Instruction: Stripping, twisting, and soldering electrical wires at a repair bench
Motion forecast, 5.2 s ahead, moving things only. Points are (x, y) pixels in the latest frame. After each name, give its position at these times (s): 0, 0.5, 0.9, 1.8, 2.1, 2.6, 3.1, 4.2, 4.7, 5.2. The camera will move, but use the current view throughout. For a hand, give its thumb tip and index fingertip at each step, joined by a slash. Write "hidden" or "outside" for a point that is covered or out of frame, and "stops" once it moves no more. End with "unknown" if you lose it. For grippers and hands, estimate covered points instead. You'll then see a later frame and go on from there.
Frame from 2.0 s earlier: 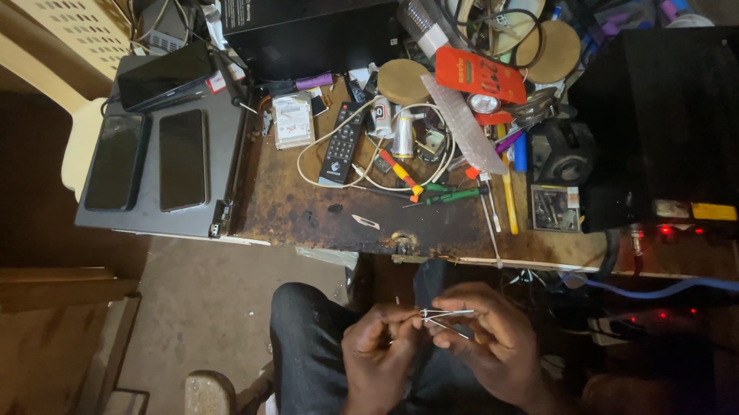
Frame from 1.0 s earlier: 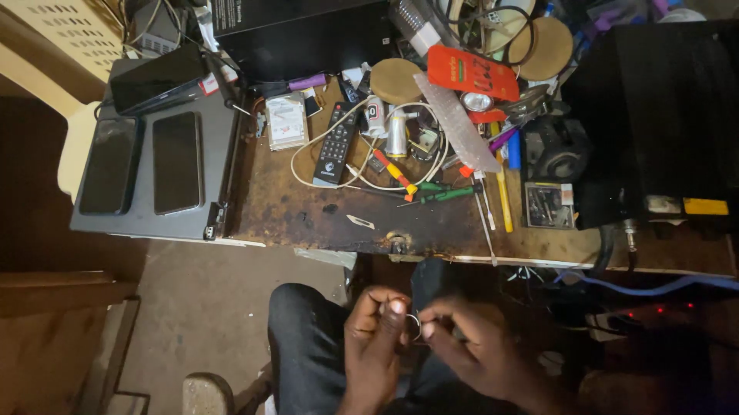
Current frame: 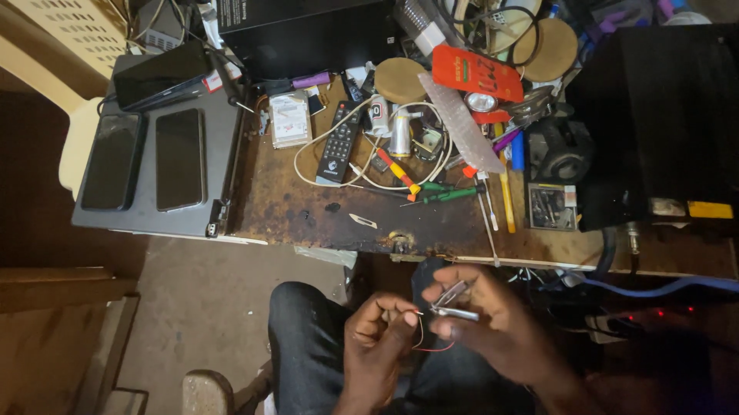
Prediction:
metal nail clipper: (453, 304) (438, 324) (440, 323) hidden hidden hidden hidden hidden hidden hidden
thin red and white wires: (424, 340) (415, 328) (416, 330) (432, 338) (427, 340) (410, 337) (418, 343) (410, 332) (409, 332) (420, 325)
left hand: (413, 312)/(413, 314) (408, 312)/(408, 315) (412, 314)/(409, 316) (414, 312)/(411, 316) (416, 317)/(416, 320) (399, 310)/(398, 311) (404, 313)/(406, 322) (421, 325)/(418, 333) (412, 332)/(413, 338) (414, 336)/(416, 340)
right hand: (440, 326)/(438, 279) (426, 338)/(438, 309) (429, 334)/(443, 311) (450, 262)/(454, 248) (513, 173)/(502, 154) (477, 221)/(470, 216) (423, 319)/(411, 314) (430, 318)/(430, 320) (421, 332)/(422, 316) (429, 310)/(424, 315)

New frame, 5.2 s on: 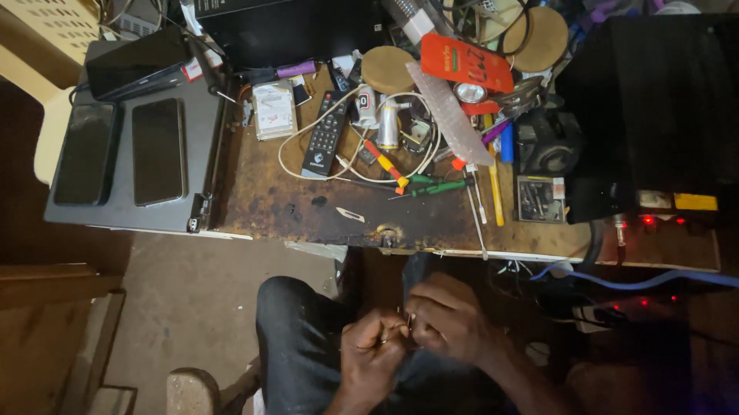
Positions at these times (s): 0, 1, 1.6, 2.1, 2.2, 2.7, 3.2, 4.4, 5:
thin red and white wires: (408, 323) (408, 343) (406, 331) (400, 329) (400, 329) (401, 333) (399, 333) (401, 339) (403, 354)
left hand: (402, 334)/(404, 338) (398, 331)/(397, 341) (388, 330)/(387, 332) (417, 325)/(414, 336) (416, 325)/(415, 334) (414, 329)/(414, 338) (408, 332)/(404, 343) (403, 339)/(409, 348) (404, 353)/(414, 356)
right hand: (416, 309)/(412, 314) (425, 327)/(426, 320) (428, 318)/(426, 317) (422, 324)/(419, 318) (414, 320)/(416, 310) (416, 322)/(414, 314) (415, 327)/(428, 332) (417, 331)/(411, 329) (419, 332)/(416, 333)

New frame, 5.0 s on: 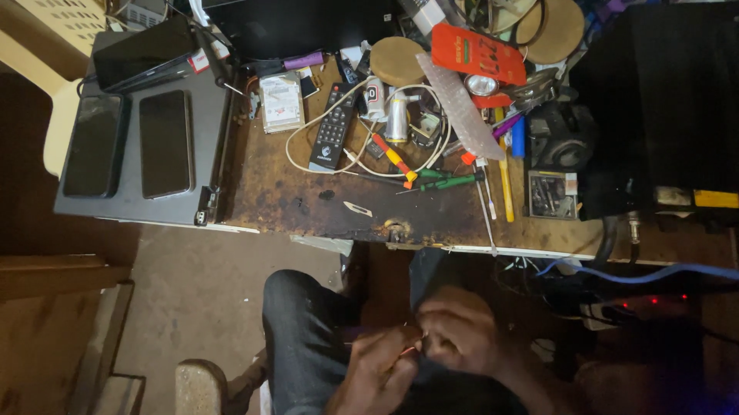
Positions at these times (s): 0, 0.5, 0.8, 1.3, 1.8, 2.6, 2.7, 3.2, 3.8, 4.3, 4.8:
thin red and white wires: (409, 348) (428, 337) (421, 363) (428, 372) (399, 330) (375, 318) (371, 323) (364, 304) hidden hidden hidden
black remote control: (333, 127) (333, 127) (333, 127) (333, 127) (333, 127) (333, 127) (333, 127) (333, 127) (333, 127) (326, 118) (321, 115)
red and yellow screwdriver: (393, 156) (393, 156) (393, 156) (393, 156) (393, 156) (393, 156) (393, 156) (393, 156) (362, 143) (361, 112) (362, 119)
green screwdriver: (449, 182) (449, 182) (449, 182) (449, 182) (449, 182) (449, 182) (449, 182) (449, 182) (430, 172) (407, 183) hidden
green screwdriver: (432, 173) (432, 173) (432, 173) (432, 173) (432, 173) (432, 173) (432, 173) (432, 173) (412, 159) (417, 159) hidden
white cable: (379, 138) (379, 138) (379, 138) (379, 138) (379, 138) (379, 138) (379, 138) (379, 138) (379, 138) (379, 118) (387, 122)
left hand: (410, 348)/(420, 350) (404, 347)/(414, 354) (399, 328)/(403, 334) (409, 329)/(409, 336) (383, 329)/(391, 333) (371, 299)/(373, 313) (373, 294)/(372, 311) (366, 281)/(369, 289) (373, 183)/(386, 168) (366, 154)/(369, 145) (398, 177)/(406, 173)
right hand: (426, 327)/(423, 327) (427, 303)/(433, 313) (448, 296)/(432, 297) (431, 331)/(425, 335) (420, 323)/(407, 298) (391, 309)/(389, 297) (380, 317)/(377, 290) (376, 299)/(376, 296) (388, 202)/(387, 185) (421, 198)/(430, 191) (443, 184)/(445, 172)

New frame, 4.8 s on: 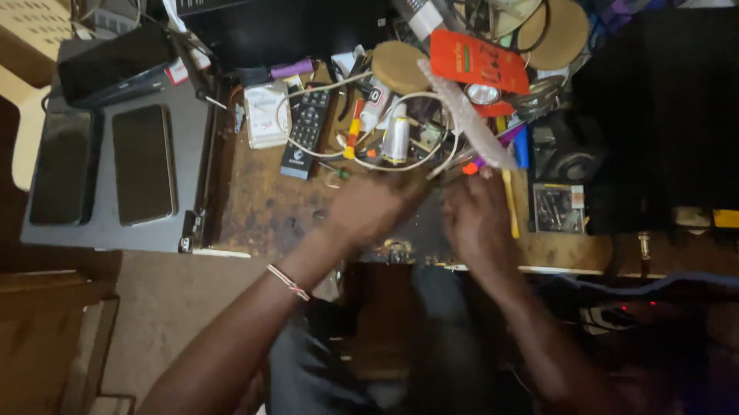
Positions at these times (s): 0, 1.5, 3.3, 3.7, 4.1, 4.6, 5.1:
soldering iron: hidden hidden hidden hidden (679, 327) (419, 311) (349, 341)
left hand: (400, 201)/(408, 195) (420, 230)/(432, 219) (407, 243)/(432, 207) (436, 305)/(426, 254) outside/(632, 404) (449, 337)/(432, 299) (371, 357)/(369, 335)
right hand: (447, 203)/(448, 191) outside outside outside (733, 389)/(703, 352) outside outside/(488, 381)

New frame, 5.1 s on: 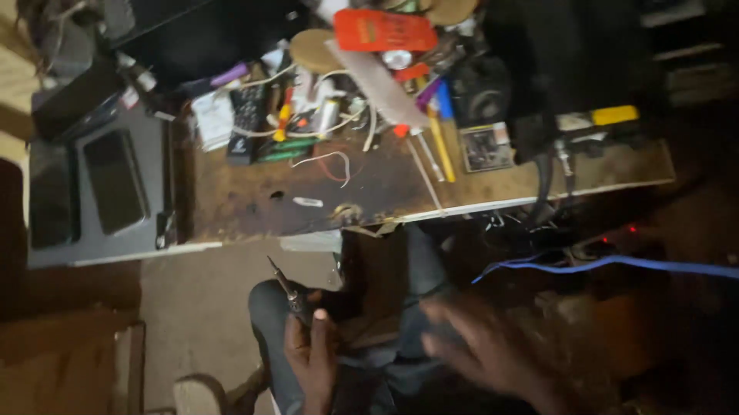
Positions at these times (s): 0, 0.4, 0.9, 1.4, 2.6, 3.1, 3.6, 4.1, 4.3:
soldering iron: (297, 303) (286, 319) (235, 309) (281, 299) (351, 267) stops
scalpel blade: (307, 202) (307, 202) (290, 214) hidden (331, 215) stops
left hand: (318, 312)/(318, 295) (303, 322)/(305, 304) (264, 308)/(265, 288) (282, 313)/(306, 298) (359, 275)/(353, 290) (369, 272)/(354, 287) (366, 270)/(351, 284) (363, 269)/(357, 280) (363, 272)/(362, 278)
right hand: (431, 341)/(424, 311) (295, 203)/(302, 199) (309, 212)/(287, 205) (317, 234)/(311, 238) (336, 217)/(343, 221) stops

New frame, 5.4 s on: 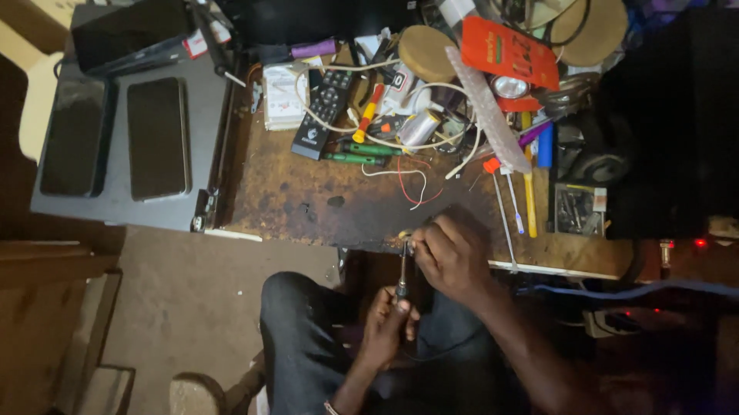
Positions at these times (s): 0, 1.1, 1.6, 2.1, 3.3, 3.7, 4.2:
left hand: (406, 300)/(405, 301) (399, 295)/(415, 299) (393, 292)/(416, 294) stops

